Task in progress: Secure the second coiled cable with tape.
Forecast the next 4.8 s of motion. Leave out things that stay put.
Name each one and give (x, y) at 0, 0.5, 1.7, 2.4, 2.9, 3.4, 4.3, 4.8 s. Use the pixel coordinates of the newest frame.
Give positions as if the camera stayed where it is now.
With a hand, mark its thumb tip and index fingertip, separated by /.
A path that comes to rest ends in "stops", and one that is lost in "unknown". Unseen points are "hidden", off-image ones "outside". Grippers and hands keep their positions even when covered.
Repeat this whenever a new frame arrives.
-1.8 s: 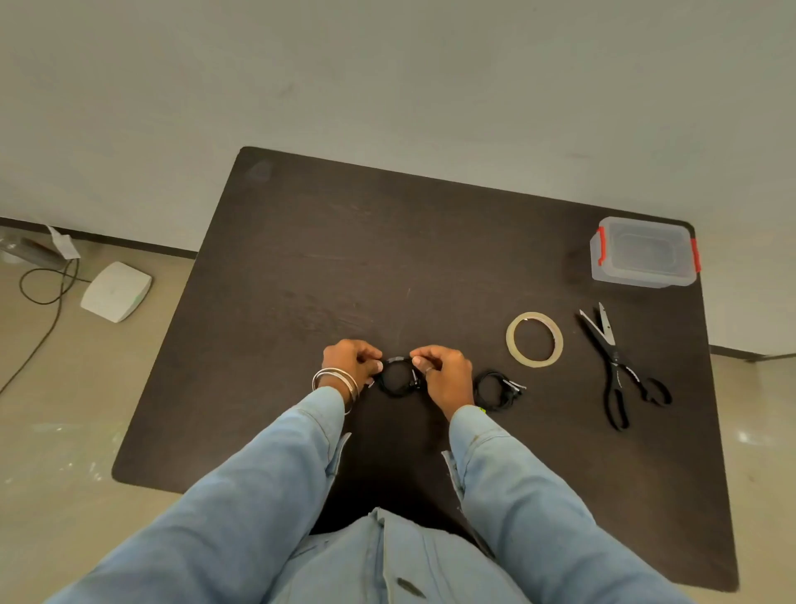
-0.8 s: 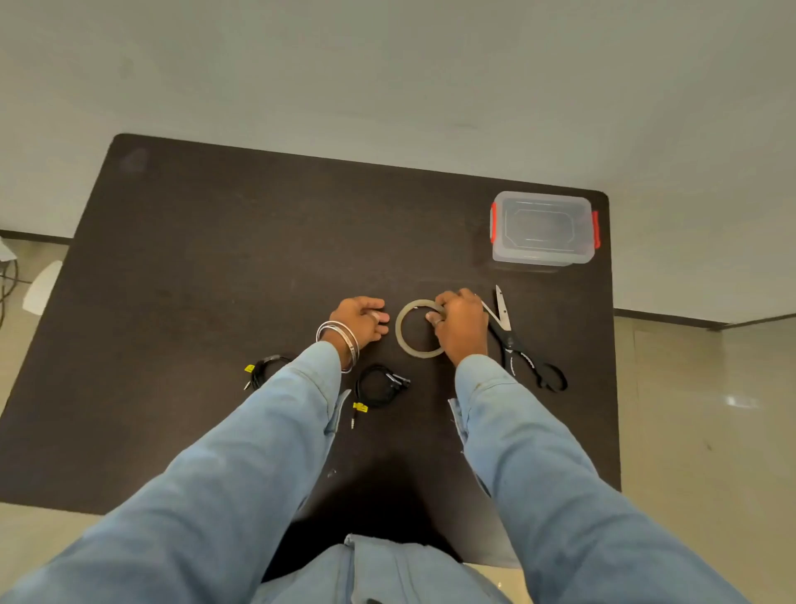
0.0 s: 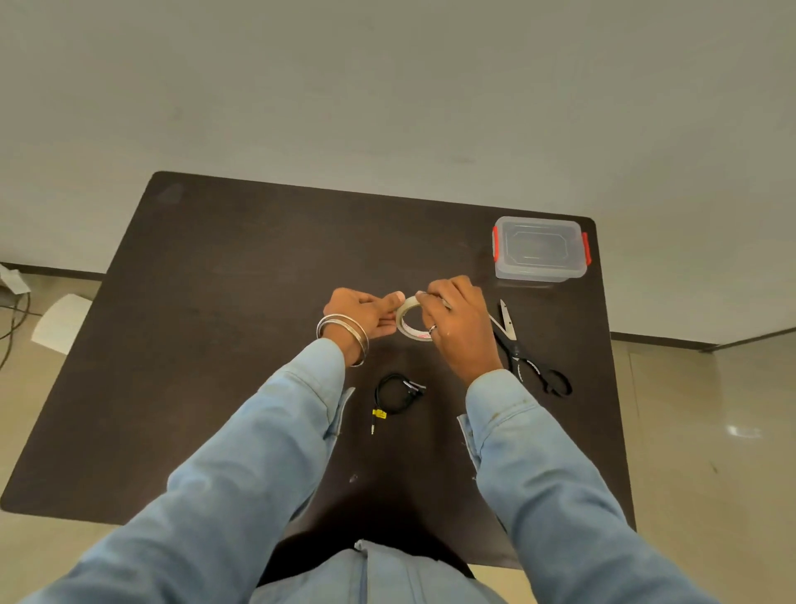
roll of tape: (423, 318) (393, 333) (431, 328) (421, 330) stops
black-handled scissors: (512, 351) (512, 351) (512, 351) (515, 351) (511, 355) (453, 329) (415, 336) (416, 334)
strip of clear tape: hidden hidden (383, 323) hidden hidden hidden (377, 334) (374, 337)
left hand: (402, 295)/(395, 306) (366, 322)/(364, 326) (355, 319)/(360, 326) (371, 331)/(377, 336) (373, 327)/(376, 332) (365, 322)/(370, 330) stops
right hand: (426, 312)/(423, 295) (401, 321)/(394, 308) (455, 345)/(449, 332) (526, 373)/(552, 374) (513, 397)/(534, 394) (461, 363)/(498, 341) (453, 341)/(453, 313) (449, 340)/(454, 312)

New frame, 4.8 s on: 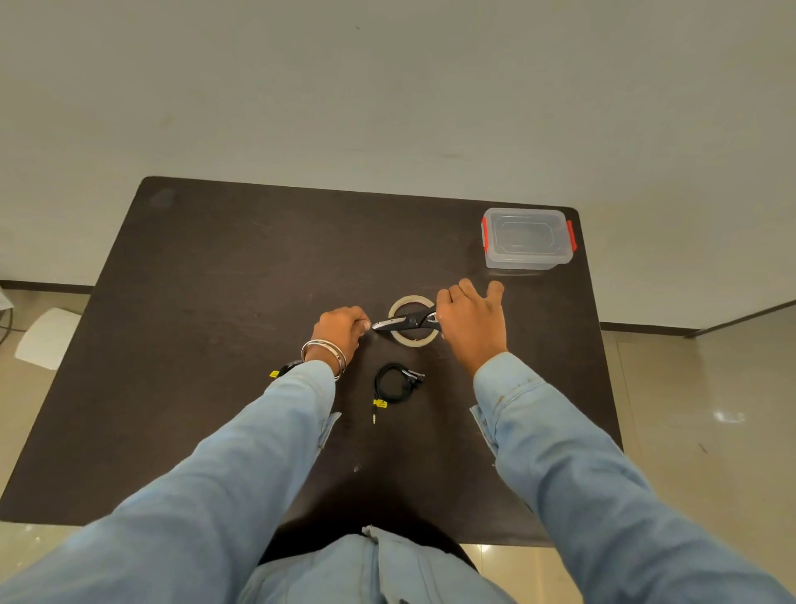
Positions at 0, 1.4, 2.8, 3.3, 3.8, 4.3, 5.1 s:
coiled black cable with yellow tag: (396, 382) (396, 382) (396, 382) (400, 385) (400, 375) (371, 367) (351, 348)
black-handled scissors: (413, 321) (497, 344) stops
strip of clear tape: (372, 328) (386, 334) (431, 341) (414, 350) (396, 343) (368, 345) (351, 338)
left hand: (360, 319)/(365, 325) (374, 336)/(388, 333) (367, 362)/(370, 362) (384, 369)/(376, 363) (394, 363)/(393, 354) (367, 351)/(355, 318) (345, 335)/(345, 317)
right hand: (445, 325)/(448, 298) (504, 377)/(521, 378) (434, 339)/(433, 343) (419, 347)/(413, 349) (400, 341)/(395, 343) (378, 340)/(368, 339) (368, 326)/(365, 309)

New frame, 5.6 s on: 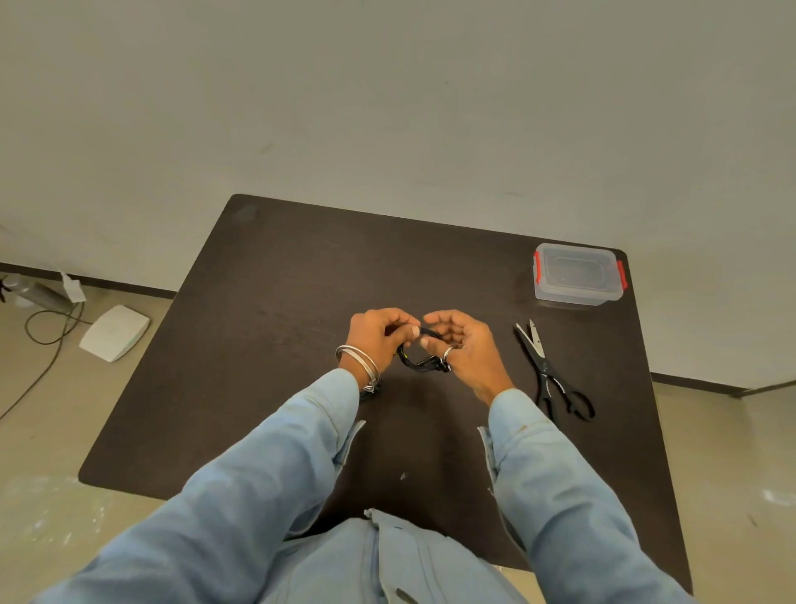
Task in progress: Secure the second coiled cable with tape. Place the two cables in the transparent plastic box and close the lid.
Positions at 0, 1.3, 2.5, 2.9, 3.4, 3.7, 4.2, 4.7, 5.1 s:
coiled black cable with yellow tag: (423, 350) (430, 357) (419, 360) (414, 349) (421, 348) (432, 346) (426, 367) (421, 399) (421, 402)
strip of clear tape: (418, 331) (429, 335) (419, 340) (412, 331) (421, 328) (433, 325) (428, 348) (421, 381) (427, 379)
left hand: (414, 327)/(418, 324) (421, 339)/(412, 318) (413, 339)/(407, 324) (405, 329)/(406, 330) (413, 326)/(416, 321) (425, 325)/(429, 328) (423, 349)/(420, 335) (400, 385)/(408, 375) (386, 378)/(403, 373)
right hand: (423, 344)/(426, 322) (443, 334)/(441, 317) (423, 342)/(427, 317) (435, 353)/(415, 319) (424, 336)/(420, 324) (442, 329)/(443, 325) (435, 345)/(431, 339) (435, 382)/(433, 374) (452, 385)/(446, 379)

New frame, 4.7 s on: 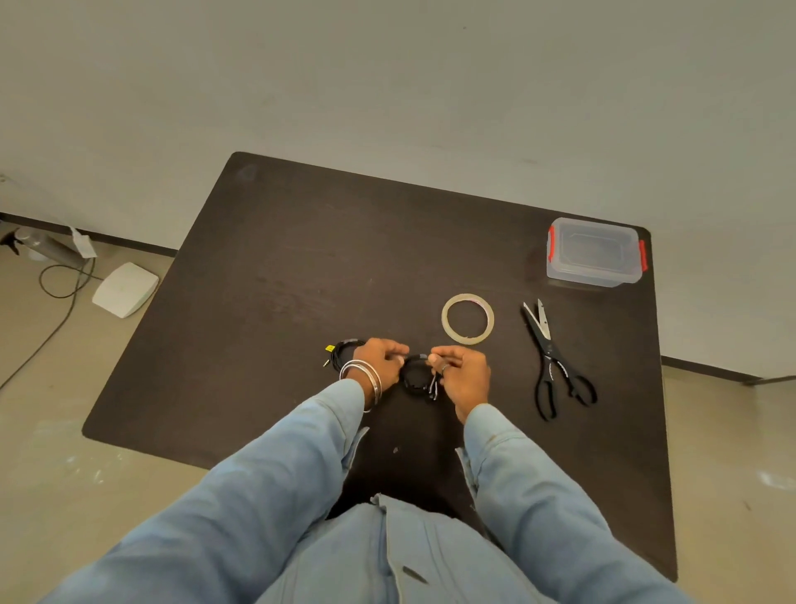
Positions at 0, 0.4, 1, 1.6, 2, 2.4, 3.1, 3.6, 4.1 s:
transparent plastic box with red latches: (593, 257) (593, 257) (593, 257) (568, 245) (418, 253) (358, 284) (358, 287) stops
transparent plastic lid: (596, 248) (596, 248) (596, 248) (572, 238) (419, 248) (358, 279) (358, 283) (356, 280) (435, 239)
left hand: (397, 361)/(406, 351) (384, 353)/(401, 348) (538, 267)/(534, 264) (533, 230)/(525, 228) (373, 243)/(373, 239) (315, 276)/(317, 273) (300, 281)/(306, 278) (304, 270)/(315, 276) (309, 291)/(312, 280)
right hand: (433, 360)/(431, 352) (451, 364)/(445, 357) (648, 280)/(651, 282) (614, 250)/(617, 247) (453, 266)/(463, 258) (402, 291)/(407, 287) (404, 267)/(429, 253) (366, 321)/(357, 261) (435, 242)/(424, 248)

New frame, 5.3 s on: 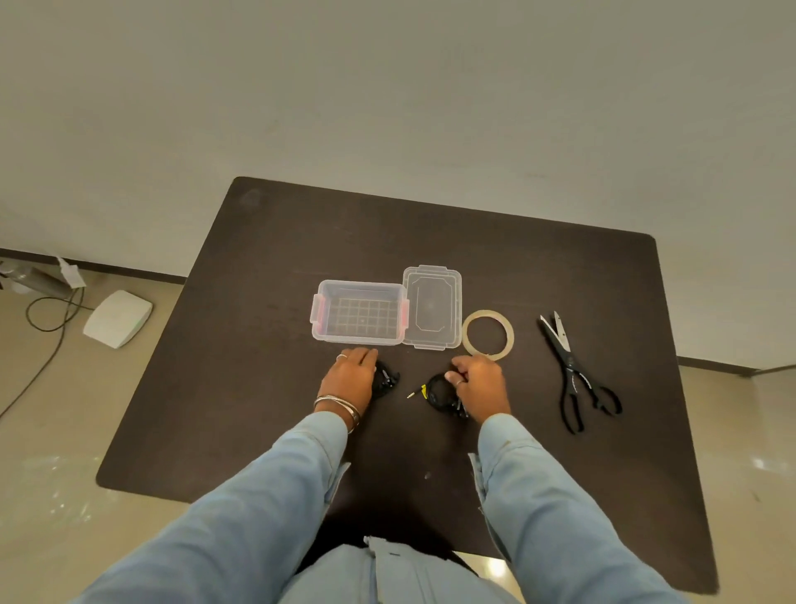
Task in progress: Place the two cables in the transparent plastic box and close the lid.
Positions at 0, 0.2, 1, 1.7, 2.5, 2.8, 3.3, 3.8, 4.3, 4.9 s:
coiled black cable with yellow tag: (377, 379) (379, 388) (330, 305) (353, 319) stops
coiled black cable with yellow tag: (444, 392) (440, 391) (412, 290) (389, 313) (378, 318) stops
transparent plastic lid: (432, 306) (432, 306) (432, 306) (432, 306) (432, 306) (432, 306) (432, 306) (445, 291) (398, 262) (358, 302)
left hand: (371, 365)/(374, 345) (371, 377)/(373, 353) (316, 306)/(309, 301) (334, 296)/(330, 292) (318, 294)/(312, 281) (311, 287)/(312, 279) (394, 273)/(396, 260) (418, 258)/(410, 267) (371, 239)/(364, 253) (325, 289)/(322, 282)
right hand: (450, 373)/(453, 364) (446, 378)/(450, 368) (420, 283)/(419, 271) (393, 295)/(389, 287) (384, 292)/(392, 281) (390, 304)/(388, 288) (470, 293)/(475, 285) (470, 272)/(473, 259) (383, 269)/(371, 253) (388, 306)/(399, 296)

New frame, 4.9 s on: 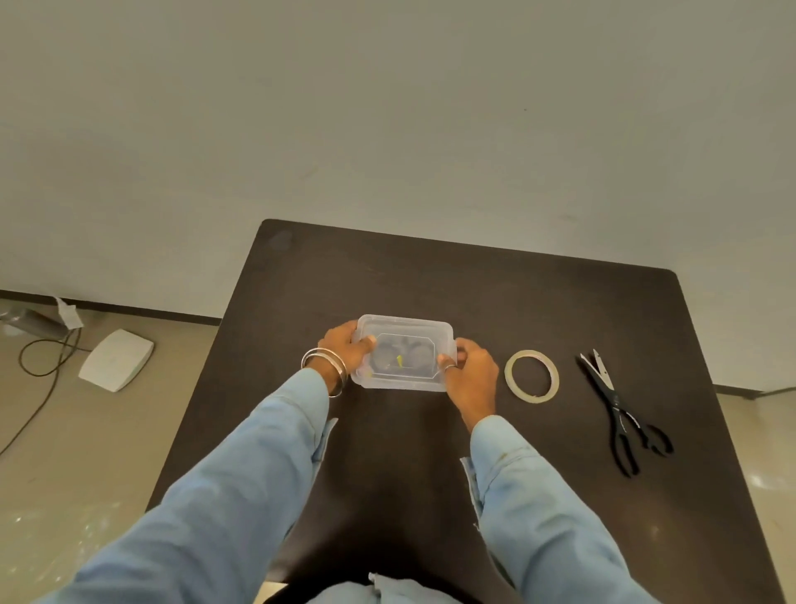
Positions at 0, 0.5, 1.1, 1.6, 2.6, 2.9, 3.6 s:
coiled black cable with yellow tag: (386, 356) (386, 356) (386, 356) (386, 356) (597, 306) (619, 291) (634, 290)
coiled black cable with yellow tag: (418, 357) (418, 357) (418, 357) (418, 357) (631, 309) (652, 294) (660, 294)
transparent plastic box with red latches: (402, 357) (406, 361) (406, 361) (407, 360) (626, 310) (646, 293) (650, 295)
transparent plastic lid: (404, 349) (406, 356) (406, 356) (406, 354) (626, 304) (646, 288) (651, 288)
left hand: (374, 338)/(367, 329) (370, 355)/(367, 339) (368, 354)/(357, 354) (366, 351)/(357, 354) (593, 289)/(589, 297) (619, 265)/(608, 285) (522, 379)/(506, 363)
right hand: (442, 354)/(449, 343) (443, 355)/(450, 348) (439, 359)/(450, 358) (451, 363)/(453, 356) (671, 320)/(666, 311) (681, 309)/(678, 298) (611, 397)/(624, 379)

